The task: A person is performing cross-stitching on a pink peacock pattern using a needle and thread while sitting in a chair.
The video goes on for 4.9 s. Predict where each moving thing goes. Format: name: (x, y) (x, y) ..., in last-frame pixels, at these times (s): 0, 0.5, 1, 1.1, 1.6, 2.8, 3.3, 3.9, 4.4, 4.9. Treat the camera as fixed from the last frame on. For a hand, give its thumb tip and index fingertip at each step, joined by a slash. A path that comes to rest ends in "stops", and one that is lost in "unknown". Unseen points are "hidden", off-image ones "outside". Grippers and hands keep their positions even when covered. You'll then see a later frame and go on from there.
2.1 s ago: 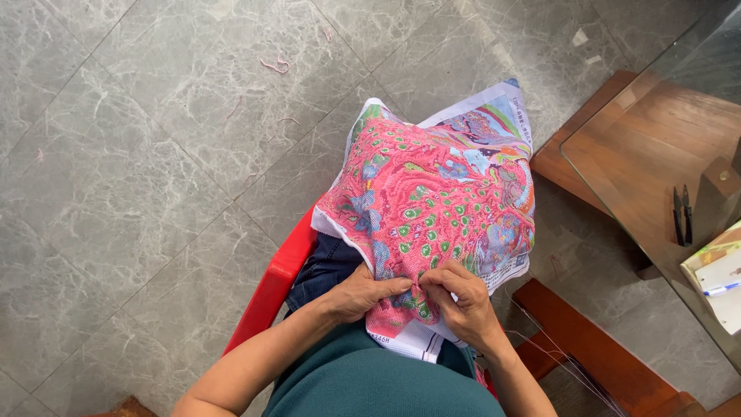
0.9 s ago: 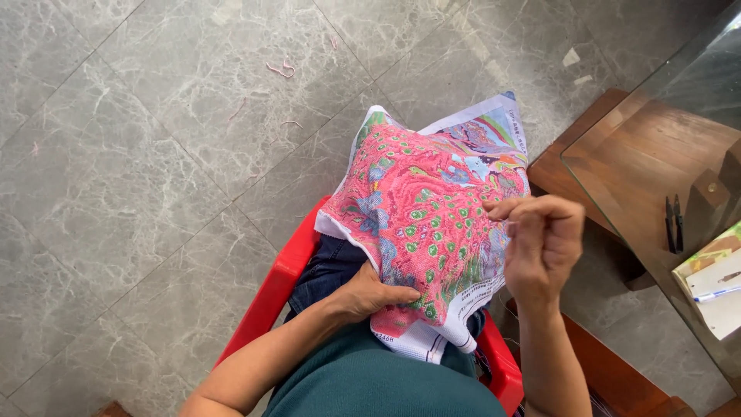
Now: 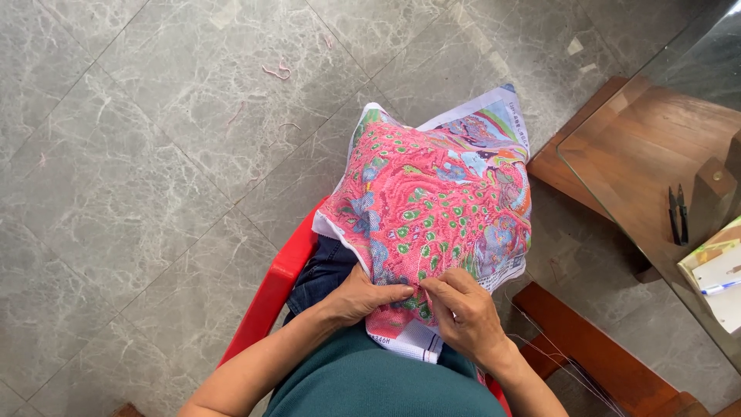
pink peacock cross-stitch fabric: (428, 211) (428, 211) (429, 208) (430, 209) (430, 209) (430, 211) (430, 213) (427, 224) (440, 243) (444, 233)
sewing needle with pink thread: (420, 287) (418, 285) (419, 284) (420, 284) (419, 284) hidden (411, 289) (431, 310) hidden hidden
left hand: (412, 291)/(415, 261) (412, 289)/(415, 262) (414, 280)/(420, 263) (413, 279)/(418, 262) (412, 281)/(414, 259) (415, 302)/(418, 262) (407, 303)/(409, 255) (393, 309)/(393, 259) (388, 309)/(382, 293) (387, 288)/(394, 290)
right hand: (429, 288)/(422, 281) (430, 285)/(423, 282) (426, 281)/(421, 286) (426, 281)/(420, 286) (422, 282)/(418, 282) outside (432, 297)/(413, 287) (434, 313)/(430, 314) (464, 300)/(446, 277) (432, 312)/(426, 302)

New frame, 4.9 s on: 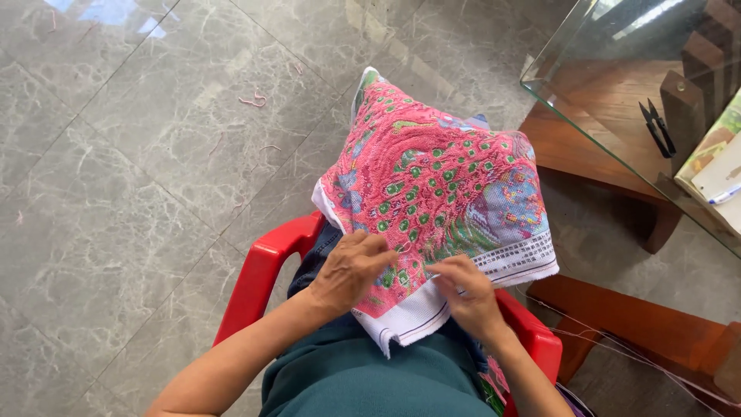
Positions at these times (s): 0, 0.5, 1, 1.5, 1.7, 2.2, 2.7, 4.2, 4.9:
sewing needle with pink thread: hidden hidden hidden (445, 345) (440, 349) (446, 283) (385, 251) (374, 232) (374, 232)
left hand: (383, 259)/(390, 259) (385, 264)/(388, 250) (413, 262)/(433, 245) (379, 256)/(378, 254) (377, 260)/(373, 257) (429, 289)/(449, 284) (374, 244)/(387, 243) (370, 287)/(391, 284) (363, 320)/(374, 323)
right hand: (435, 278)/(427, 266) (415, 275)/(410, 273) (413, 290)/(413, 291) (453, 352)/(462, 369) (457, 360)/(466, 375) (466, 297)/(458, 295) (460, 249)/(439, 219) (446, 291)/(431, 279) (421, 326)/(414, 311)

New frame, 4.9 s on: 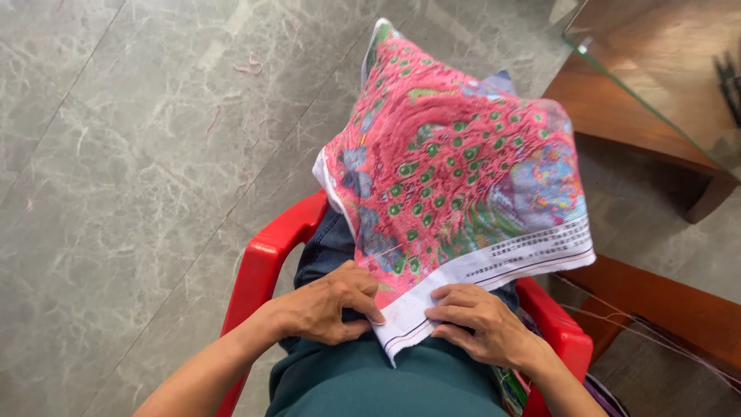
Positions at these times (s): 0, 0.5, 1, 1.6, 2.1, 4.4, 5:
pink peacock cross-stitch fabric: (447, 171) (444, 161) (436, 143) (429, 140) (426, 138) hidden (370, 102)
left hand: (370, 324)/(382, 328) (384, 304)/(390, 305) (370, 274)/(367, 280) (360, 263)/(351, 268) (355, 266)/(346, 268) unknown
right hand: (434, 330)/(426, 312) (485, 269)/(458, 250) (474, 257)/(445, 241) (456, 261)/(439, 239) (455, 259)/(441, 244) (432, 8)/(434, 10) (354, 7)/(351, 3)

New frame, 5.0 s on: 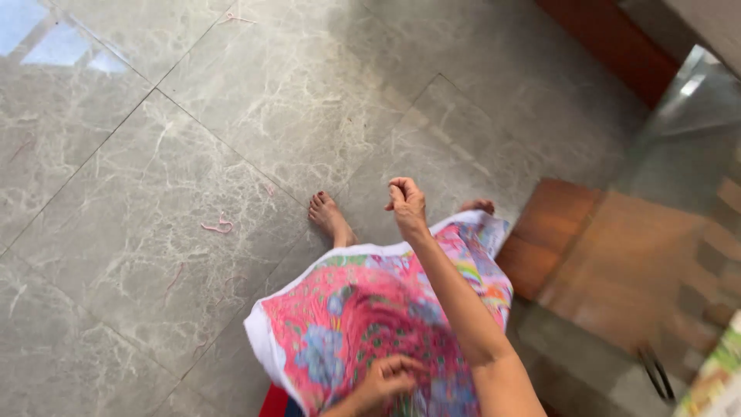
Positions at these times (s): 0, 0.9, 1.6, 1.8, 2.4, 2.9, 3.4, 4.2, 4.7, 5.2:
pink peacock cross-stitch fabric: (382, 336) outside stops
small needle threader: hidden (731, 326) hidden hidden hidden outside outside outside outside outside
left hand: (416, 382)/(424, 368) outside (321, 387)/(330, 379) (326, 403)/(332, 398) outside outside outside outside outside outside
right hand: (392, 188)/(390, 184) (394, 408)/(388, 413) outside outside outside outside outside outside outside outside

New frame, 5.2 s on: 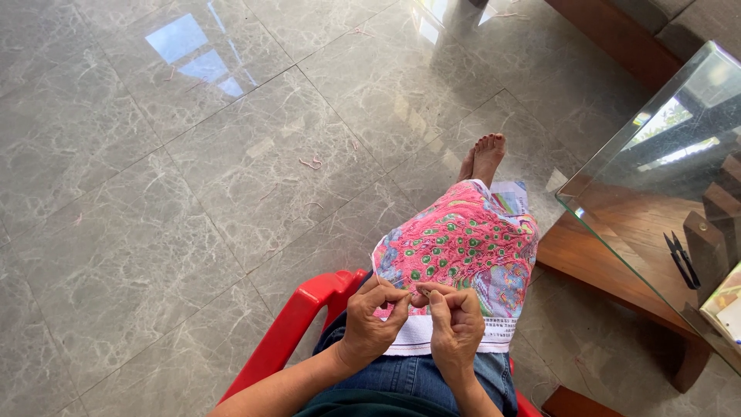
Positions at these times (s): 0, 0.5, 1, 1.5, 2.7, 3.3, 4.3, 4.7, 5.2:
sewing needle with pink thread: (411, 293) (410, 295) (409, 294) (410, 295) (364, 296) (378, 306) (421, 302) (424, 311) (424, 309)
small needle threader: (424, 292) (423, 292) (420, 292) (419, 293) (379, 293) (390, 296) (429, 305) (430, 318) (430, 319)
left hand: (406, 296)/(408, 299) (408, 295)/(407, 301) (405, 295)/(405, 304) (408, 297)/(406, 305) (357, 296)/(361, 302) (374, 307)/(375, 312) (414, 299)/(410, 298) (418, 308)/(413, 305) (423, 304)/(419, 304)
right hand: (437, 293)/(440, 307) (435, 293)/(438, 307) (433, 293)/(436, 307) (429, 294)/(431, 306) (383, 295)/(391, 304) (397, 295)/(403, 304) (436, 306)/(443, 318) (438, 321)/(443, 329) (438, 321)/(447, 331)

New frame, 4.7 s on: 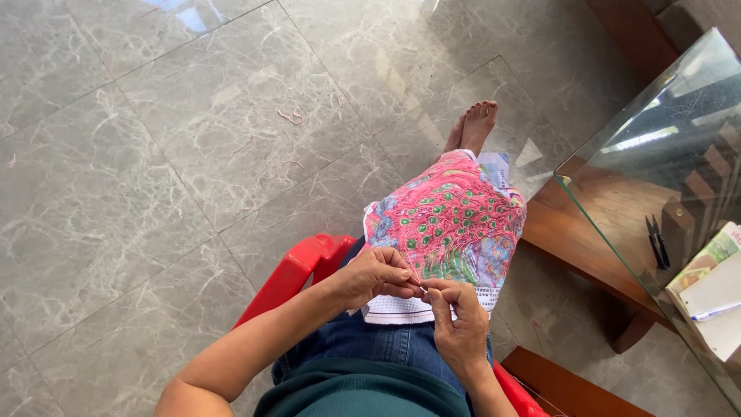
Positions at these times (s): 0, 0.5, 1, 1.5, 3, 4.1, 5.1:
pink peacock cross-stitch fabric: (446, 224) (446, 224) (446, 224) (446, 224) (446, 224) (426, 232) (439, 224)
small needle threader: (425, 290) (425, 290) (422, 292) (423, 291) (432, 292) outside hidden
left hand: (411, 278)/(406, 274) (417, 274)/(413, 275) (411, 276)/(407, 273) (412, 269)/(410, 268) (421, 286)/(420, 283) (412, 282)/(417, 278) (422, 284)/(425, 281)
right hand: (433, 293)/(438, 300) (433, 292)/(442, 302) (430, 296)/(438, 304) (433, 291)/(445, 302) (439, 296)/(447, 311) (733, 406)/outside (516, 285)/(508, 275)

